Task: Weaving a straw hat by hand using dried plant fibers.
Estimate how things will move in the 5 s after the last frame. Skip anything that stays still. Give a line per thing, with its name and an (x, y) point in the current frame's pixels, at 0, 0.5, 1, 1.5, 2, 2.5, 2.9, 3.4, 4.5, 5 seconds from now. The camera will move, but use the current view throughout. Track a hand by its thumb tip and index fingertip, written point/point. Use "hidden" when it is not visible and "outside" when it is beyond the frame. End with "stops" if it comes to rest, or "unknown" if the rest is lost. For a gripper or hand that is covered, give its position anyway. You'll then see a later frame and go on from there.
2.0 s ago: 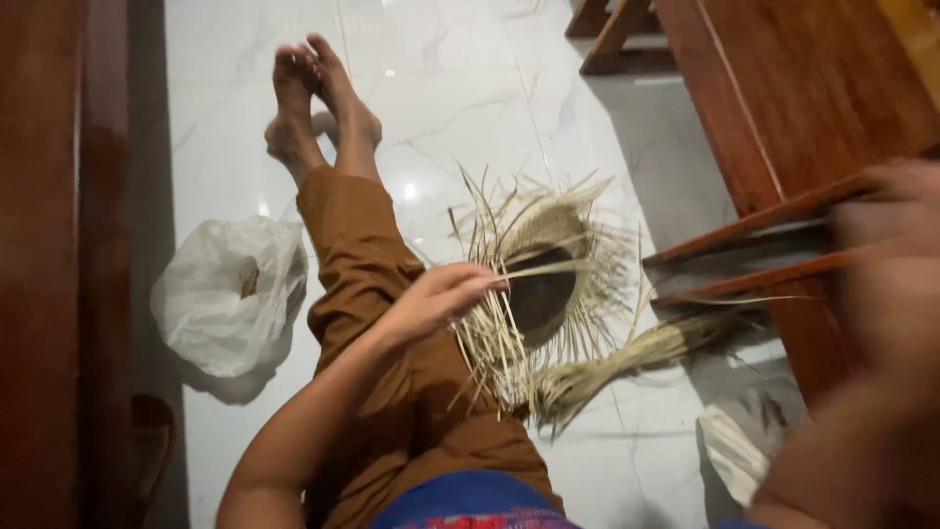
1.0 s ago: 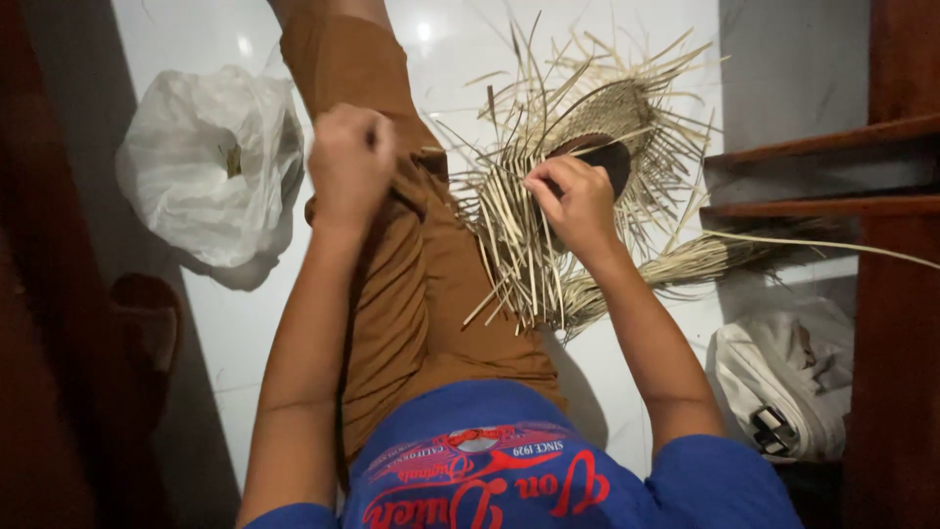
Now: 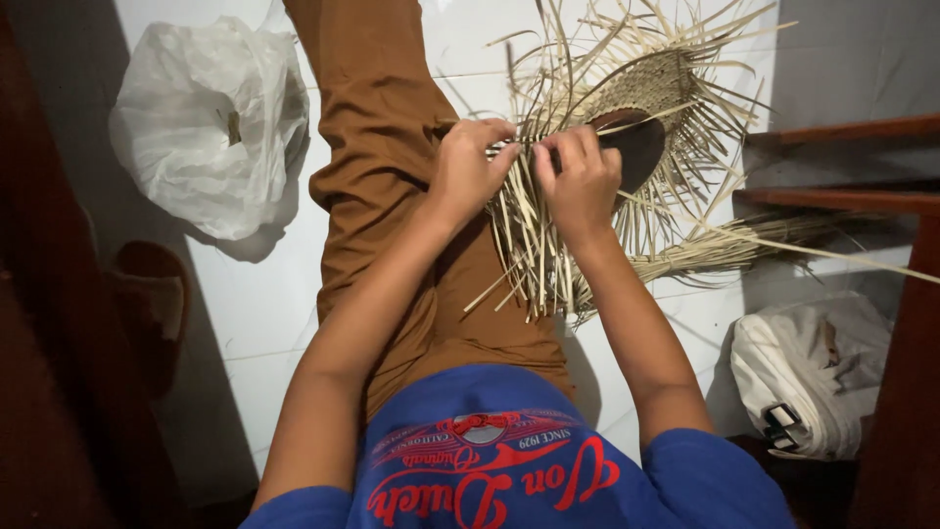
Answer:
long dried straw strand: (712, 228) (711, 197) (749, 167) (738, 168) (740, 155) (749, 155) (747, 159) (743, 163) (750, 140) (754, 147)
left hand: (514, 148)/(513, 140) (509, 140)/(503, 137) (502, 139)/(510, 140) (497, 140)/(507, 136) (501, 133)/(512, 133) (510, 141)/(516, 138) (503, 136)/(508, 133) (512, 128)/(515, 138) (511, 138)/(519, 142) (527, 130)/(527, 139)
right hand: (541, 149)/(548, 149) (549, 177)/(546, 157) (521, 129)/(521, 123) (515, 111)/(513, 121) (510, 147)/(516, 141) (524, 107)/(533, 86) (531, 132)/(532, 123) (522, 147)/(522, 144) (532, 113)/(533, 107) (541, 117)/(540, 118)

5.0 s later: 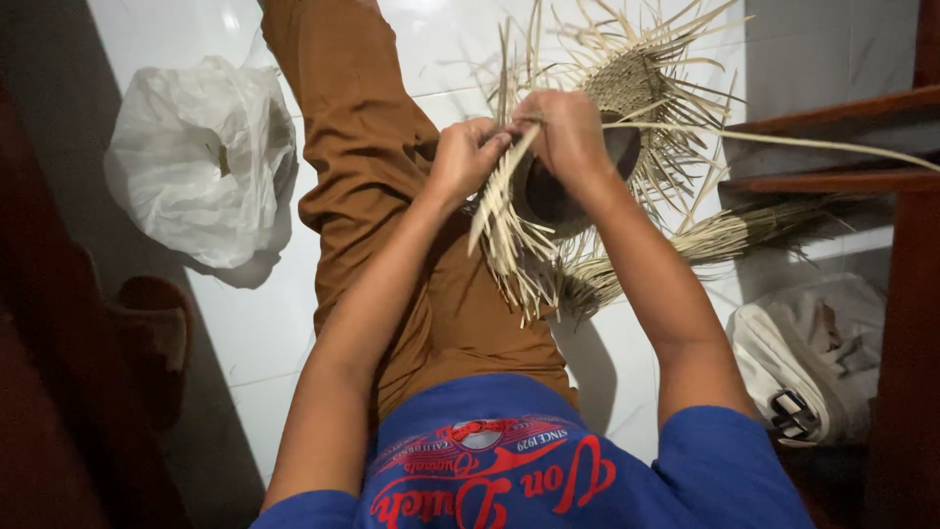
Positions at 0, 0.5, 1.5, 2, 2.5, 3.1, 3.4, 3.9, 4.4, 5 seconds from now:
long dried straw strand: (723, 134) (726, 137) (733, 131) (730, 145) (729, 152) (731, 140) (728, 159) (735, 158) (739, 206) hidden
left hand: (506, 137)/(506, 146) (515, 138)/(512, 153) (521, 147)/(522, 146) (528, 139)/(525, 146) (532, 146)/(524, 151) (532, 140)/(521, 152) (536, 140)/(530, 147) (535, 139)/(539, 149) (542, 137)/(522, 145) (539, 140)/(534, 140)
right hand: (514, 122)/(516, 124) (535, 119)/(530, 123) (528, 134)/(536, 144) (535, 140)/(543, 144) (538, 157)/(531, 153) (545, 132)/(552, 129) (549, 152)/(550, 156) (556, 98)/(567, 109) (545, 159)/(547, 160) (543, 190)/(537, 191)

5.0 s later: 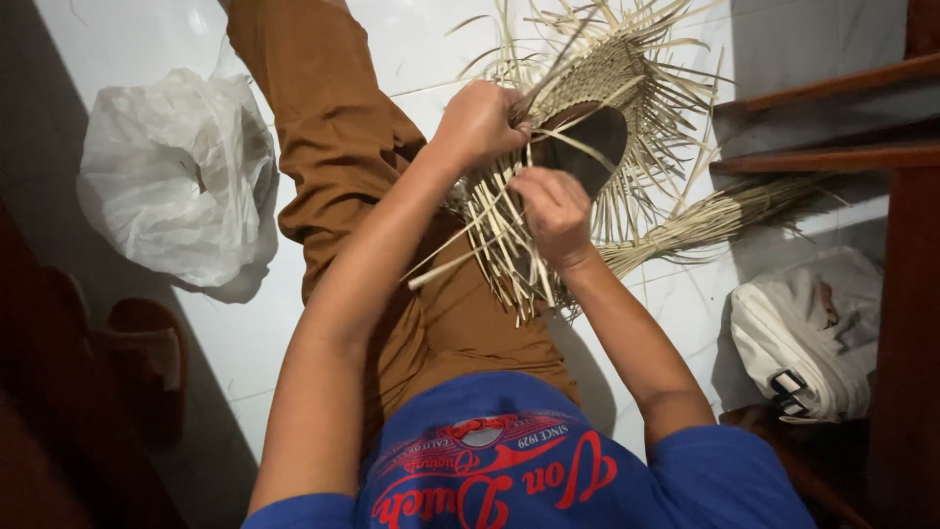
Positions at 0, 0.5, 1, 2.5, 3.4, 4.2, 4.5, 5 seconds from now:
left hand: (520, 125)/(515, 125) (521, 127)/(520, 135) (520, 118)/(512, 122) (526, 123)/(524, 128) (523, 128)/(518, 98) (528, 125)/(520, 102) (525, 122)/(513, 87) (541, 128)/(529, 95)
right hand: (525, 177)/(519, 179) (555, 90)/(550, 72) (576, 114)/(588, 121) (568, 113)/(587, 122) (574, 204)/(569, 191) (623, 275)/(607, 279) (575, 199)/(583, 206) (590, 202)/(598, 186)

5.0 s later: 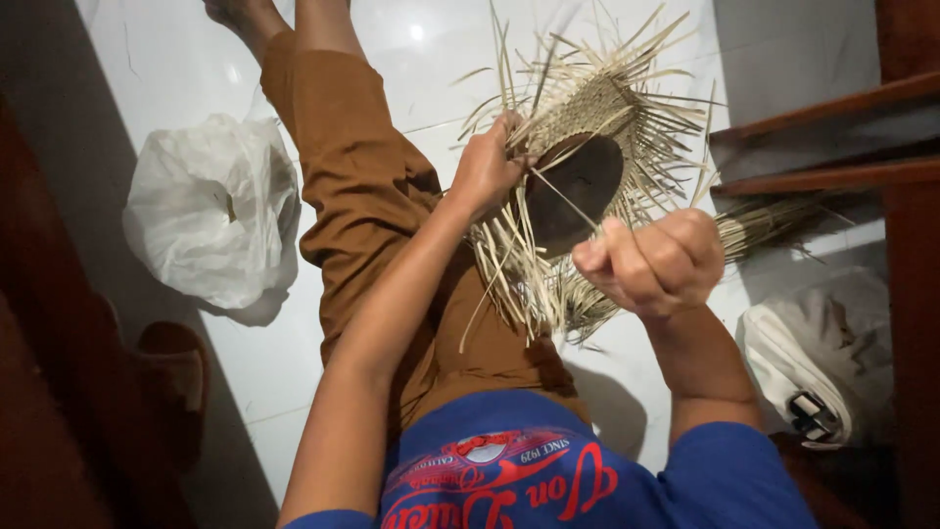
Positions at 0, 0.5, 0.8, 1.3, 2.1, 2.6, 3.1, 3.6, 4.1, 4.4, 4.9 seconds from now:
left hand: (543, 159)/(530, 129) (540, 162)/(530, 139) (536, 160)/(533, 136) (542, 163)/(533, 139) (540, 157)/(517, 135) (464, 160)/(480, 162) (450, 188)/(450, 180) (399, 190)/(395, 187) (462, 197)/(465, 178) (479, 178)/(476, 167) (425, 165)/(426, 166)
right hand: (585, 224)/(591, 209) (600, 197)/(602, 199) (695, 244)/(689, 228) (646, 332)/(649, 344) (551, 187)/(548, 183) (528, 186)/(517, 173) (503, 171)/(507, 165) (503, 179)/(508, 177) (492, 184)/(498, 182) (489, 175)/(495, 173) (496, 178)/(495, 178)

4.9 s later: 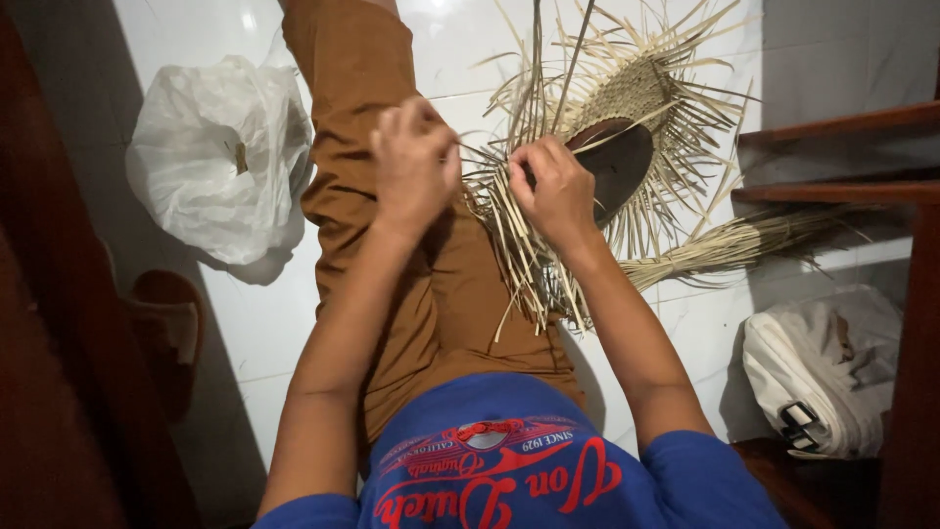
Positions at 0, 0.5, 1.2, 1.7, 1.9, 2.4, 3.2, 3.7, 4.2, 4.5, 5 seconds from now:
left hand: (449, 140)/(450, 141) (475, 163)/(484, 150) (502, 152)/(505, 147) (502, 156)/(501, 152) (501, 156)/(501, 148) (502, 154)/(504, 147) (503, 156)/(510, 148) (509, 152)/(514, 146) (514, 150)/(516, 148) (514, 156)/(519, 160) (524, 149)/(523, 151)
right hand: (521, 162)/(520, 162) (529, 165)/(535, 163) (651, 112)/(655, 119) (574, 140)/(592, 133) (551, 157)/(572, 143) (507, 146)/(513, 134) (510, 107)/(516, 105) (516, 144)/(516, 145) (522, 152)/(520, 147) (537, 103)/(543, 92) (532, 157)/(532, 155)

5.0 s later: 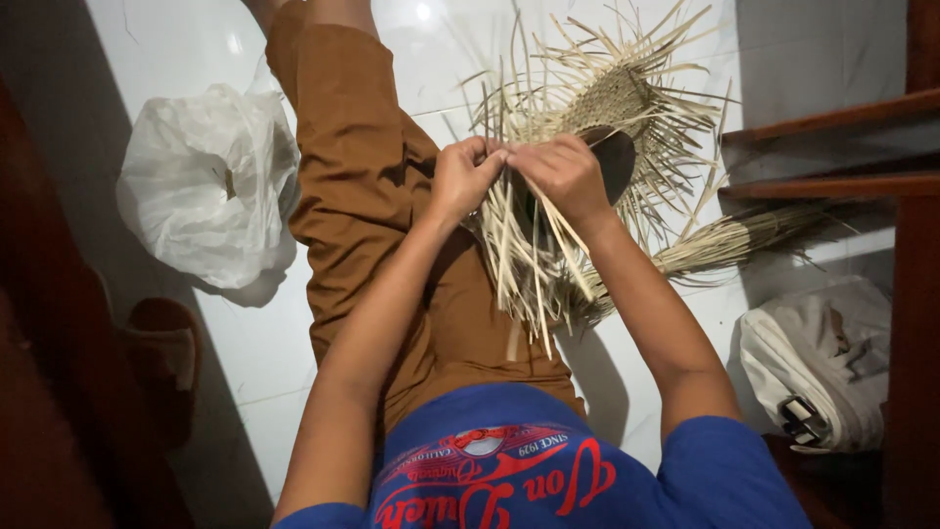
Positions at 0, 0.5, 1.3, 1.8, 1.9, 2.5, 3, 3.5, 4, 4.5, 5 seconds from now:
left hand: (505, 156)/(503, 158) (509, 155)/(510, 156) (515, 159)/(513, 162) (522, 153)/(520, 150) (527, 155)/(526, 148) (524, 154)/(509, 161) (527, 157)/(515, 161) (530, 160)/(515, 162) (522, 152)/(511, 163) (486, 119)/(503, 142) (489, 188)/(488, 159)
right hand: (513, 163)/(512, 161) (522, 162)/(519, 159) (530, 142)/(526, 139) (535, 161)/(541, 167) (530, 167)/(536, 181) (541, 191)/(539, 194) (583, 259)/(584, 267) (587, 272)/(584, 283) (621, 171)/(634, 180) (548, 170)/(524, 151) (499, 177)/(518, 163)

